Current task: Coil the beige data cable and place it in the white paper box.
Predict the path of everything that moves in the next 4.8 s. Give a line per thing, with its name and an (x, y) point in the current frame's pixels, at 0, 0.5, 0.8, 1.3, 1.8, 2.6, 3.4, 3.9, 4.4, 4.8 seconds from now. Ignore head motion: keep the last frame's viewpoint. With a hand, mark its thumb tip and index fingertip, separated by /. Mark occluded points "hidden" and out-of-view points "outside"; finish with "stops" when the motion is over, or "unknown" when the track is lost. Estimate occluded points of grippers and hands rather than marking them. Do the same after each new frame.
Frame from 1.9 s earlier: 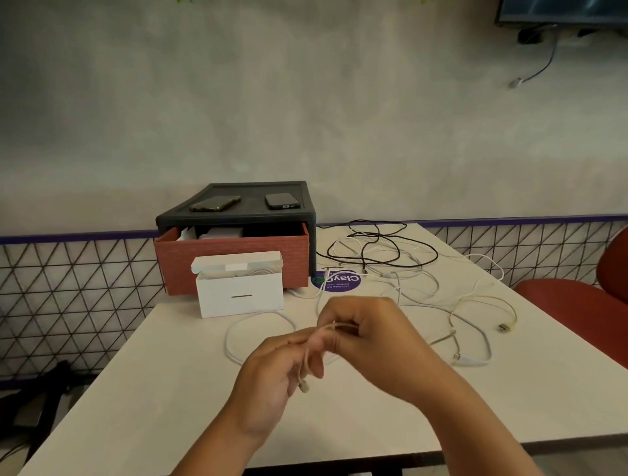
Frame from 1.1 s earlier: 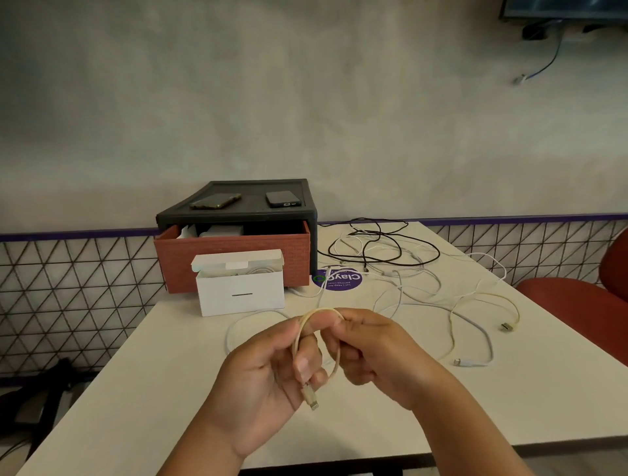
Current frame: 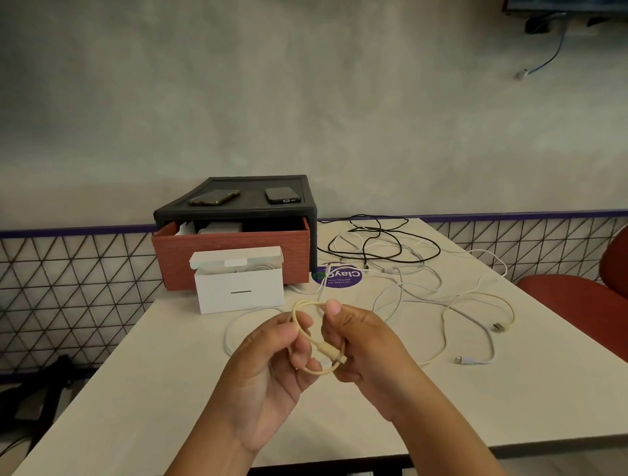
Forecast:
beige data cable: (319, 340) (313, 334) (315, 349) (280, 324) (310, 324) (327, 351) (318, 309) (314, 293) (332, 295) (349, 321)
left hand: (315, 369)/(309, 334) (294, 325)/(308, 327) (306, 338)/(323, 341) (280, 296)/(292, 282) (319, 331)/(328, 301) (313, 319)/(313, 357) (312, 293)/(337, 277) (324, 290)/(327, 257) (337, 305)/(354, 281) (342, 307)/(351, 333)
right hand: (314, 299)/(335, 348) (324, 299)/(346, 343) (318, 307)/(339, 346) (334, 360)/(331, 396) (320, 357)/(347, 372) (328, 317)/(343, 347) (337, 317)/(333, 346) (324, 345)/(307, 327) (330, 324)/(347, 342) (338, 301)/(351, 310)

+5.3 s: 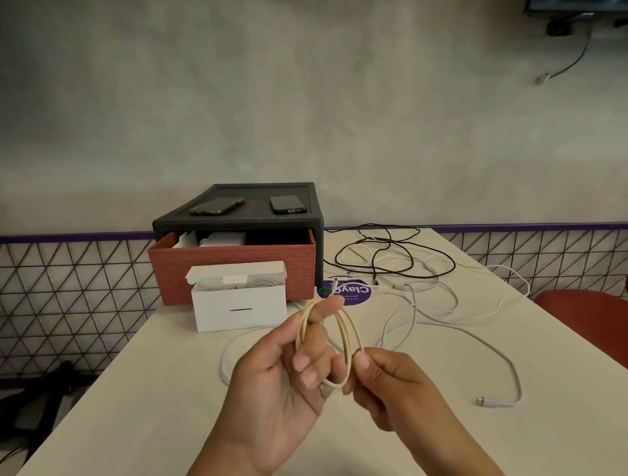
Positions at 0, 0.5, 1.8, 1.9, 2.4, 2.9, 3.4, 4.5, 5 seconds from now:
beige data cable: (327, 342) (320, 336) (304, 352) (301, 350) (329, 341) (335, 351) (329, 354) (362, 354) (354, 363)
left hand: (308, 309)/(345, 295) (329, 338)/(335, 296) (290, 337)/(284, 362) (283, 331)/(278, 355) (310, 329)/(308, 356) (301, 326)/(315, 362) (302, 329)/(317, 360) (349, 357)/(356, 367) (352, 339)/(339, 385)
right hand: (352, 355)/(348, 400) (314, 403)/(323, 421) (377, 339)/(368, 347) (368, 347)/(366, 369) (390, 321)/(385, 325) (352, 340)/(330, 334) (341, 381)/(331, 330) (360, 355)/(365, 336) (363, 352)/(360, 343)

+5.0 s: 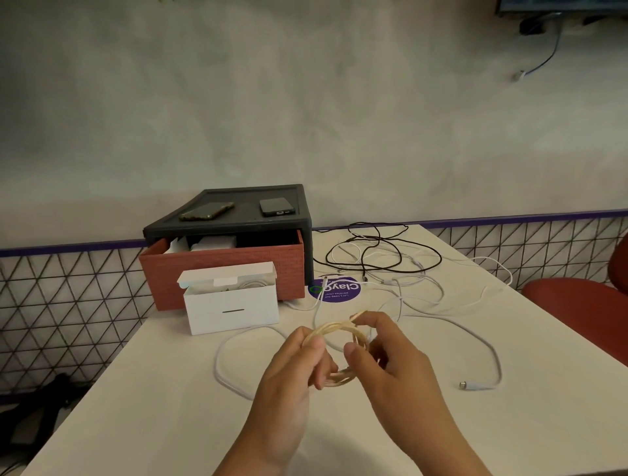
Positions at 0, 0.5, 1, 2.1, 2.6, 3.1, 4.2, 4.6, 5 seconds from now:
beige data cable: (337, 351) (334, 347) (317, 345) (303, 342) (292, 315) (262, 306) (259, 289) (257, 289) (252, 297)
left hand: (333, 328)/(322, 373) (309, 326)/(316, 356) (289, 329)/(298, 353) (297, 360)/(309, 343) (227, 323)/(223, 310) (211, 303)/(202, 291) (224, 311)/(204, 273) stops
right hand: (346, 342)/(341, 333) (341, 348)/(335, 303) (320, 391)/(309, 388) (315, 343)/(299, 347) (302, 316)/(292, 316) (266, 308)/(259, 306) (278, 290)/(266, 282) (280, 297)/(261, 286) (263, 292)/(257, 279)

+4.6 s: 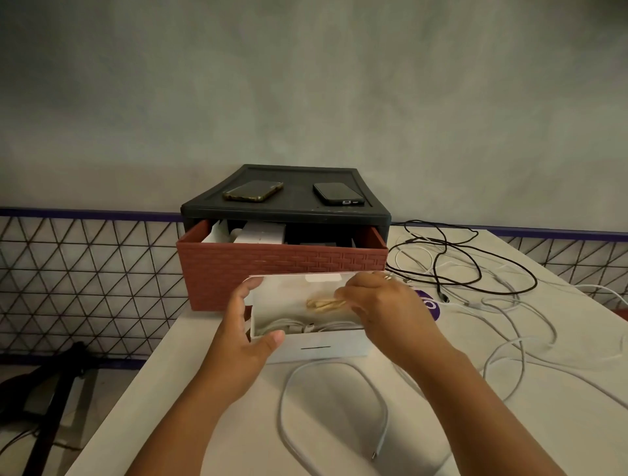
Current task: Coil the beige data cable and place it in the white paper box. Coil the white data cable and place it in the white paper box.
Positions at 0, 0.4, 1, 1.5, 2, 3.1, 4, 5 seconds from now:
beige data cable: (328, 304) (318, 313) (317, 314) (307, 311) hidden hidden hidden hidden
white paper box: (309, 322) (307, 317) (306, 318) (298, 327) (306, 337) (303, 349) (303, 357) outside
left hand: (281, 331)/(267, 280) (277, 330)/(264, 278) (271, 325)/(259, 277) (254, 318)/(255, 282) (260, 324)/(249, 288) (265, 323)/(259, 302) (269, 328)/(262, 306) (452, 468)/(439, 425)
right hand: (358, 320)/(335, 302) (334, 308)/(324, 289) (359, 297)/(343, 291) (342, 318)/(341, 275) (349, 314)/(348, 300) (320, 331)/(333, 314) (323, 336)/(344, 320) outside

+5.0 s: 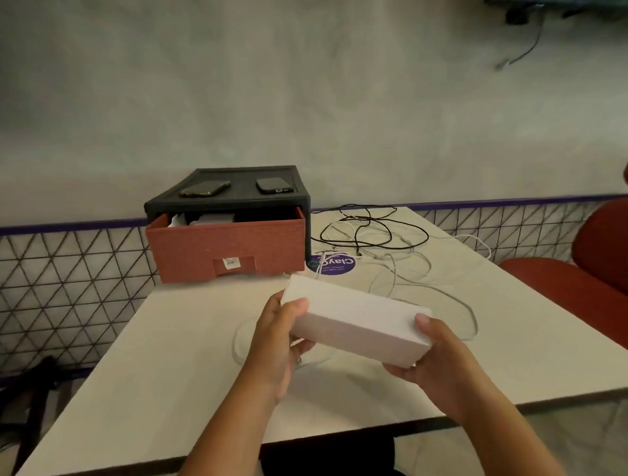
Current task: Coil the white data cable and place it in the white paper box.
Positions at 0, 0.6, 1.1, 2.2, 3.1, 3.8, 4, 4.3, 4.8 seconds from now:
white paper box: (357, 321) (425, 361) (395, 322) (367, 307) (367, 307) (367, 307) (367, 307) (367, 307) (390, 355)
red plastic drawer: (228, 247) (228, 247) (228, 247) (229, 248) (218, 277) (207, 302) stops
left hand: (307, 305)/(308, 295) (399, 340)/(376, 308) (391, 325)/(376, 300) (219, 230)/(230, 251) (198, 265)/(220, 273) (201, 301)/(212, 309) (222, 312)/(219, 320) (298, 323)/(272, 323) (416, 383)/(364, 319)
right hand: (423, 342)/(390, 316) (429, 395)/(438, 359) (381, 354)/(401, 311) (290, 197)/(296, 187) (293, 198)/(297, 192) (299, 207)/(304, 193) (324, 226)/(328, 217) (360, 266)/(361, 262) (369, 308)/(369, 292)

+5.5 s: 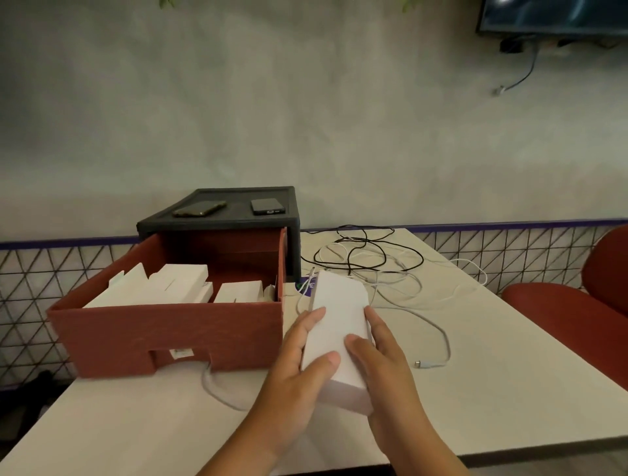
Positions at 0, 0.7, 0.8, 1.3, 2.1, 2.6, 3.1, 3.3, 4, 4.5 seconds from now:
white paper box: (338, 339) (245, 247) (242, 242) (253, 269) (268, 259) (266, 255) (253, 249) stops
red plastic drawer: (172, 326) (172, 326) (172, 326) (172, 326) (172, 326) (172, 326) (191, 329) (191, 335) (208, 283) (218, 269)
left hand: (341, 345)/(332, 309) (236, 228)/(242, 229) (231, 224)/(236, 226) (260, 252)/(257, 256) (251, 270)/(264, 260) (260, 268)/(264, 249) (197, 313)/(203, 300) (180, 320)/(173, 326) (209, 266)/(209, 271) (218, 254)/(219, 255)
right hand: (342, 337)/(358, 301) (275, 258)/(268, 245) (275, 267)/(271, 250) (274, 271)/(272, 251) (275, 274)/(276, 248) (271, 270)/(279, 250) (272, 300)/(275, 287) (268, 324)/(277, 324) (283, 268)/(288, 273) (283, 255)/(286, 258)

